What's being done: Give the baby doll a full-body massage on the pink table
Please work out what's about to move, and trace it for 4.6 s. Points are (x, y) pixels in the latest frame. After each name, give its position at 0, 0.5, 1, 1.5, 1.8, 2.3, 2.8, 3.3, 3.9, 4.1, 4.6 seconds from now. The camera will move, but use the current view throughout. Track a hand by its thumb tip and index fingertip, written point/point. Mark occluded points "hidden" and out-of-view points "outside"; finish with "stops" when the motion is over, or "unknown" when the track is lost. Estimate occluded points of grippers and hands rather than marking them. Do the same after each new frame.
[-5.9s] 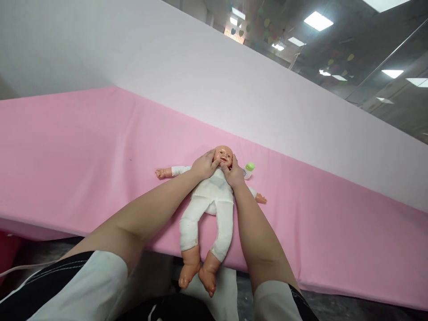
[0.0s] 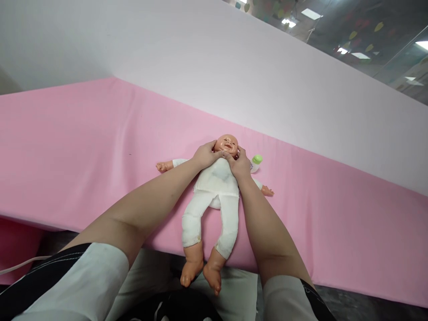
left hand: (225, 152)/(223, 146) (218, 143)/(217, 140) (252, 144)/(250, 150) (250, 145)/(250, 153) (231, 145)/(239, 152) (198, 134)/(218, 139) (208, 138)/(231, 146) (204, 135)/(227, 141) (197, 132)/(219, 140) (197, 133)/(219, 139) (208, 136)/(225, 143)
right hand: (224, 152)/(236, 146) (233, 153)/(235, 148) (242, 167)/(257, 152) (243, 169)/(254, 153) (248, 165)/(252, 151) (191, 193)/(200, 160) (201, 182)/(212, 154) (196, 191)/(202, 158) (203, 183)/(207, 160) (195, 190)/(199, 162) (215, 175)/(215, 157)

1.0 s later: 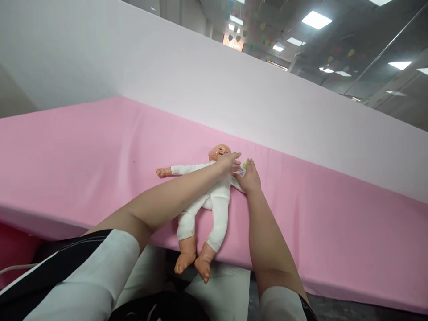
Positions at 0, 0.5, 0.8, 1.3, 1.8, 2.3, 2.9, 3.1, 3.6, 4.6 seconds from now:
left hand: (241, 152)/(240, 157) (240, 152)/(241, 160) (222, 153)/(230, 159) (193, 144)/(211, 148) (202, 147)/(223, 153) (198, 145)/(219, 150) (193, 142)/(212, 149) (193, 143)/(212, 147) (202, 145)/(218, 151) (212, 172)/(213, 170)
right hand: (234, 173)/(248, 159) (236, 175)/(245, 160) (239, 170)/(243, 158) (186, 194)/(195, 166) (196, 186)/(206, 161) (190, 192)/(196, 163) (197, 186)/(201, 166) (190, 192)/(194, 167) (209, 179)/(209, 164) (204, 211)/(201, 186)

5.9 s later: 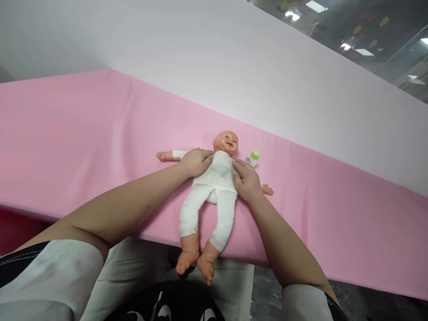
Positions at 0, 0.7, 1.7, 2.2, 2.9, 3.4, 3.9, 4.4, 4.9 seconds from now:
left hand: (213, 156)/(218, 155) (214, 158)/(219, 155) (222, 170)/(226, 161) (210, 157)/(214, 159) (222, 174)/(220, 177) (228, 189)/(236, 177) (214, 159)/(216, 156) (214, 160)/(215, 155) (179, 155)/(178, 146)
right hand: (235, 172)/(230, 162) (217, 183)/(215, 165) (240, 173)/(232, 161) (198, 226)/(188, 203) (241, 173)/(233, 167) (240, 175)/(232, 167) (220, 190)/(213, 172) (224, 179)/(225, 162) (256, 186)/(254, 172)

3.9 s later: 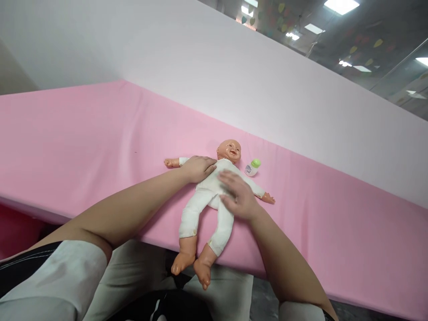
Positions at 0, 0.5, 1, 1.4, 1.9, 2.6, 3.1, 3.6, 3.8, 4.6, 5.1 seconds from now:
left hand: (216, 166)/(218, 163) (216, 167)/(217, 163) (183, 161)/(182, 152) (179, 158)/(178, 151) (182, 153)/(181, 148) (183, 147)/(181, 149) (184, 152)/(182, 149) (181, 149)/(182, 150) (183, 153)/(183, 148) (181, 149)/(183, 149) (185, 151)/(182, 150)
right hand: (220, 196)/(214, 179) (225, 186)/(227, 169) (256, 195)/(254, 180) (262, 194)/(267, 192) (271, 184)/(269, 181) (267, 179)/(268, 183) (264, 184)/(266, 184) (266, 181)/(264, 180) (265, 185)/(265, 180) (265, 179)/(265, 182) (262, 181)/(265, 185)

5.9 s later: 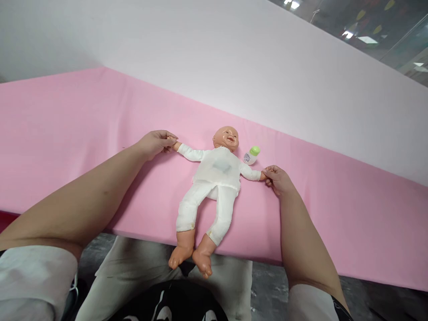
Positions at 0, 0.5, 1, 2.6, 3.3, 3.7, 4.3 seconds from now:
left hand: (177, 143)/(176, 141) (175, 140)/(176, 139) (178, 142)/(175, 142) (179, 141)/(178, 138) (207, 168)/(215, 160) (202, 156)/(205, 151) (189, 143)/(186, 144)
right hand: (262, 170)/(266, 172) (265, 168)/(264, 169) (262, 169)/(266, 173) (270, 163)/(269, 162) (238, 177)/(234, 169) (248, 169)/(251, 158) (262, 165)/(272, 158)

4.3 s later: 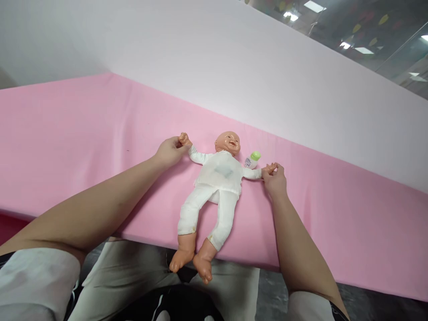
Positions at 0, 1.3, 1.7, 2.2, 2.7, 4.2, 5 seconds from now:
left hand: (191, 147)/(188, 148) (188, 148)/(185, 150) (209, 169)/(214, 163) (198, 153)/(200, 148) (190, 146)/(184, 145) (191, 149)/(189, 138) (190, 149)/(186, 143)

